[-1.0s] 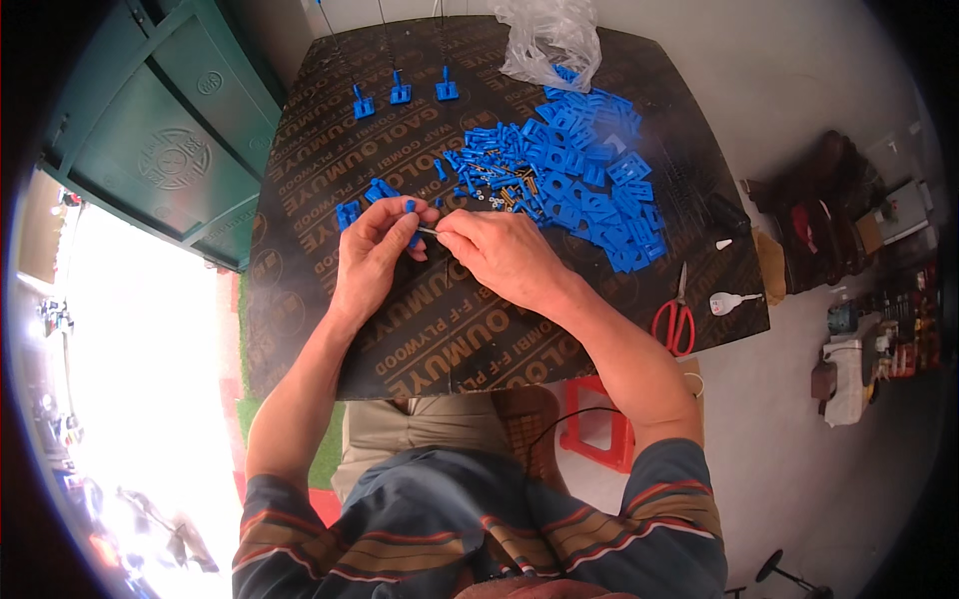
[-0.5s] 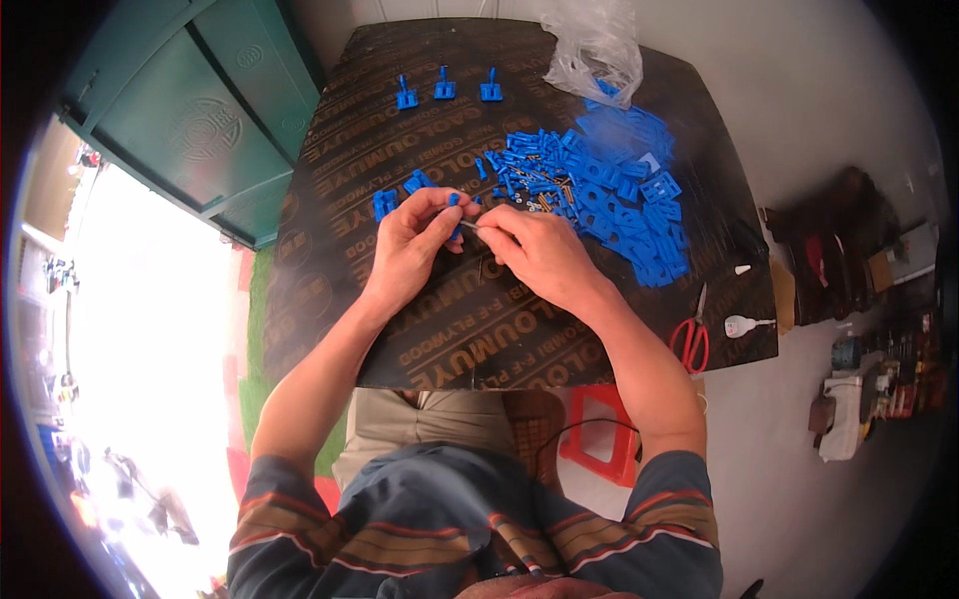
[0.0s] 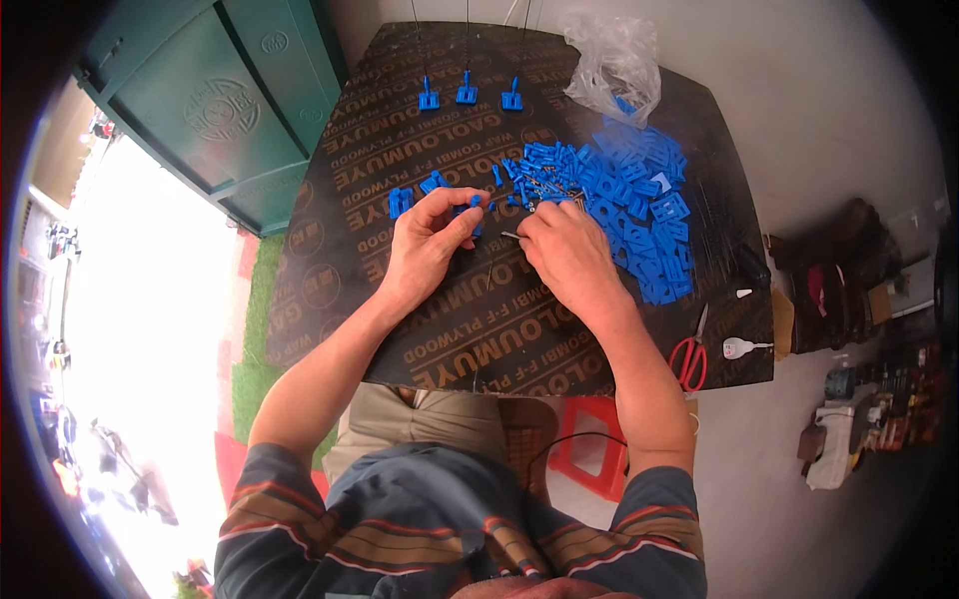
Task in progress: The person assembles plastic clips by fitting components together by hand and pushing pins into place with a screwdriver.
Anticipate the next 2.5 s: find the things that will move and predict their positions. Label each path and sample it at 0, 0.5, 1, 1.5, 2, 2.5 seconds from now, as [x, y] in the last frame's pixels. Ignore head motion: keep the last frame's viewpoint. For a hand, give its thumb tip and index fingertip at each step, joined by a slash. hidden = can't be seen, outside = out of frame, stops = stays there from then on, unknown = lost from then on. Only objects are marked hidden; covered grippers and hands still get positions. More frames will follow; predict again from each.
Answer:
blue plastic clip: [475, 217] [490, 225] [495, 212] [499, 212] [502, 226] [501, 237]
left hand: [474, 212]/[481, 201] [495, 241]/[490, 190] [492, 229]/[496, 214] [493, 229]/[492, 224] [489, 220]/[502, 235] [481, 223]/[509, 238]
right hand: [523, 240]/[528, 232] [509, 230]/[514, 219] [507, 233]/[512, 218] [508, 231]/[514, 216] [510, 229]/[513, 219] [510, 230]/[510, 224]

